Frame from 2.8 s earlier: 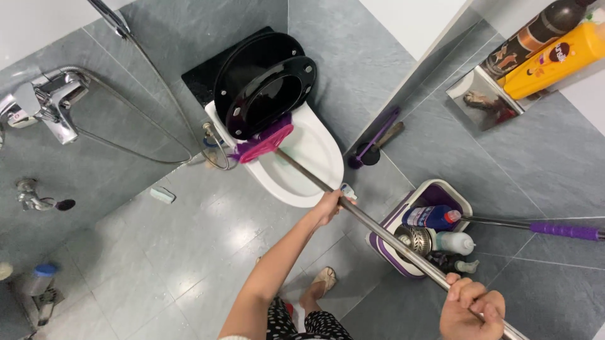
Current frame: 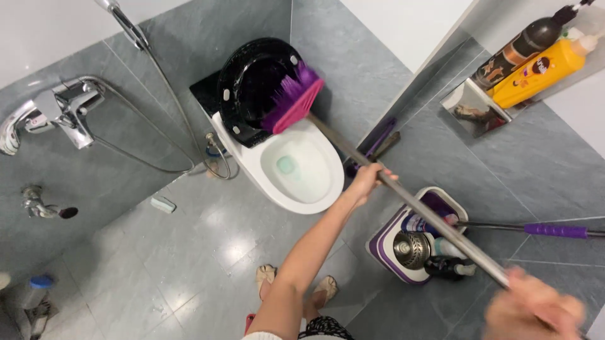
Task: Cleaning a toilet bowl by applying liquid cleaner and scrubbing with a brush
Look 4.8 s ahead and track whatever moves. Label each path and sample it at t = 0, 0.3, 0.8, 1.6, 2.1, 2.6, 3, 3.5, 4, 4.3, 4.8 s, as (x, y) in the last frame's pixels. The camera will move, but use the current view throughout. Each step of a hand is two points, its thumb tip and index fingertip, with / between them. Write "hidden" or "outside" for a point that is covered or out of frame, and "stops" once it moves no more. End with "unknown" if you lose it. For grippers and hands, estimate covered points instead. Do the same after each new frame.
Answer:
pink and purple broom with steel handle: (383, 178) (366, 198) (366, 204) (376, 201) (361, 205) (369, 206) (365, 201) (347, 213) (344, 219) (344, 218) (336, 215)
left hand: (379, 168)/(387, 173) (363, 186)/(369, 195) (373, 199)/(381, 208) (356, 184)/(361, 191) (345, 195)/(353, 200) (354, 196)/(359, 199) (351, 192)/(355, 195) (335, 202)/(341, 208) (334, 204)/(340, 211) (333, 202)/(336, 209) (330, 205)/(332, 208)
right hand: (560, 312)/(534, 319) (524, 301)/(508, 311) (562, 338)/(544, 339) (492, 274)/(484, 285) (496, 272)/(486, 285) (500, 276)/(486, 284) (482, 277)/(471, 289) (464, 300)/(454, 312) (452, 317)/(447, 329) (429, 310)/(424, 318) (441, 317)/(440, 328)

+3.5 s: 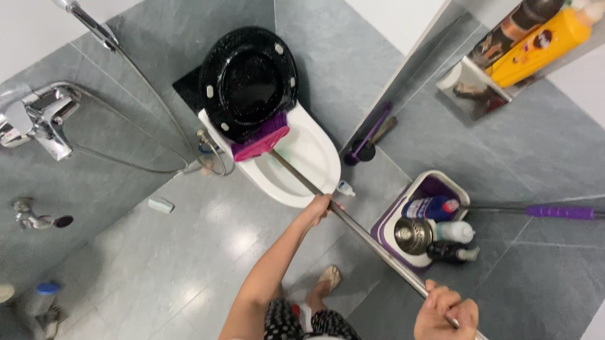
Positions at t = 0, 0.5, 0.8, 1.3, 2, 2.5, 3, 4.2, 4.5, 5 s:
pink and purple broom with steel handle: (340, 213) (337, 220) (337, 218) (329, 216) (336, 204) (342, 197) (336, 209) (262, 198) (259, 212) (284, 185)
left hand: (331, 199)/(337, 205) (330, 202)/(336, 209) (329, 200)/(332, 206) (325, 203)/(327, 207) (332, 184)/(335, 193) (338, 182)/(321, 197) (337, 198)/(330, 208) (268, 181)/(270, 191) (266, 191)/(267, 200) (291, 159)/(284, 163)
right hand: (461, 311)/(449, 324) (447, 329)/outside (424, 320)/(419, 328) (437, 328)/(435, 339) outside/(483, 336) (491, 300)/(504, 321) (390, 331)/(389, 305) (265, 257)/(277, 226) (257, 258)/(272, 233) (275, 223)/(284, 204)

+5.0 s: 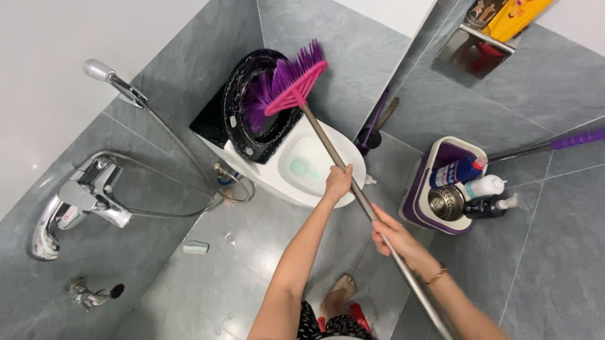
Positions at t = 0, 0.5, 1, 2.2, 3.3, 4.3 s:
pink and purple broom with steel handle: (355, 189) (335, 197) (318, 233) (322, 215) (351, 174) (348, 219)
left hand: (348, 164)/(337, 171) (330, 177)/(331, 181) (319, 226)/(321, 234) (321, 206)/(323, 213) (347, 155)/(348, 161) (345, 209)/(340, 214)
right hand: (375, 224)/(371, 205) (365, 252)/(363, 220) (357, 284)/(352, 259) (360, 276)/(357, 246) (369, 213)/(367, 192) (368, 247)/(363, 236)

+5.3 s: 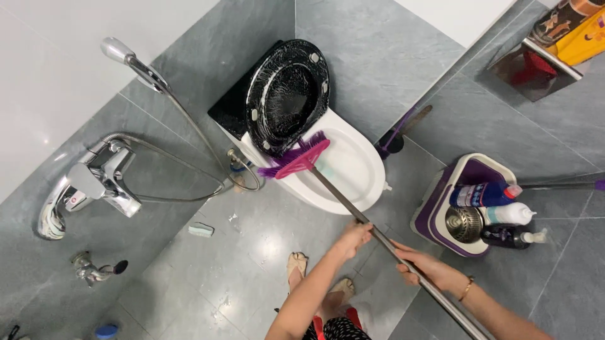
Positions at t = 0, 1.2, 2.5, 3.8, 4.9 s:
pink and purple broom with steel handle: (373, 229) (395, 214) (391, 181) (385, 281) (342, 179)
left hand: (373, 224)/(366, 222) (369, 215)/(372, 217) (356, 232)/(358, 224) (385, 316)/(390, 305) (345, 178)/(335, 178)
right hand: (396, 252)/(388, 242) (416, 234)/(408, 227) (421, 220)/(410, 189) outside (566, 303)/(559, 300)

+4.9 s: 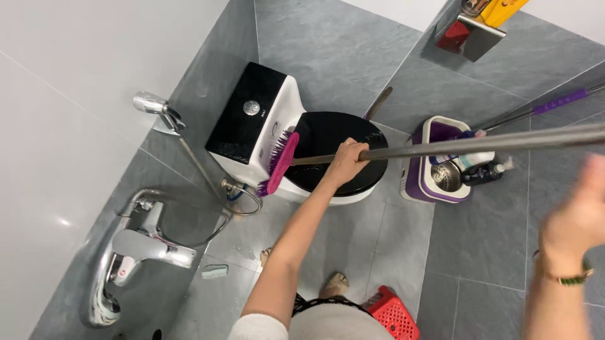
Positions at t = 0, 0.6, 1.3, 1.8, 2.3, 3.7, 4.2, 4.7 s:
pink and purple broom with steel handle: (378, 154) (353, 110) (369, 90) (372, 109) (383, 117) (392, 103) (368, 133) (357, 191)
left hand: (369, 159)/(362, 160) (352, 122)/(350, 116) (362, 104)/(362, 101) (366, 123)/(361, 115) (374, 121)/(367, 113) (381, 115)/(375, 107) (359, 145)/(354, 138) (344, 185)/(348, 175)
right hand: (594, 164)/(585, 168) (495, 66)/(482, 109) (499, 43)/(495, 74) (522, 52)/(528, 78) unknown

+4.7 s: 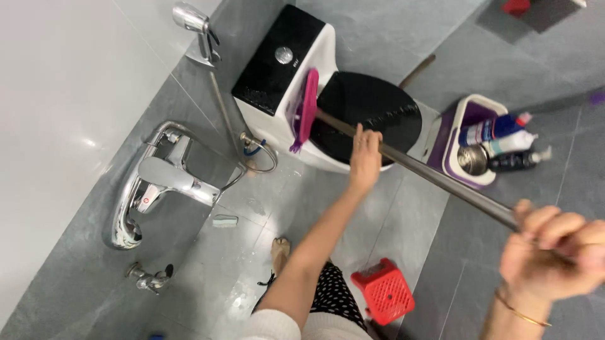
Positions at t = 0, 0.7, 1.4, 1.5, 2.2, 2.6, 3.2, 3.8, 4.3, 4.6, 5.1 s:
pink and purple broom with steel handle: (395, 156) (374, 196) (379, 210) (381, 214) (384, 223) (403, 199) (421, 101) (436, 57) (453, 39) (441, 74) (448, 64)
left hand: (376, 152)/(381, 142) (352, 186)/(363, 176) (355, 198)/(363, 188) (360, 206)/(367, 193) (358, 211)/(363, 198) (378, 194)/(390, 181) (404, 106)/(404, 98) (420, 78)/(416, 68) (434, 62)/(433, 53) (428, 92)/(422, 81) (432, 78)/(433, 65)
right hand: (591, 249)/(567, 251) (487, 314)/(490, 316) (498, 338)/(498, 337) outside outside outside (581, 116)/(572, 135) outside outside outside outside

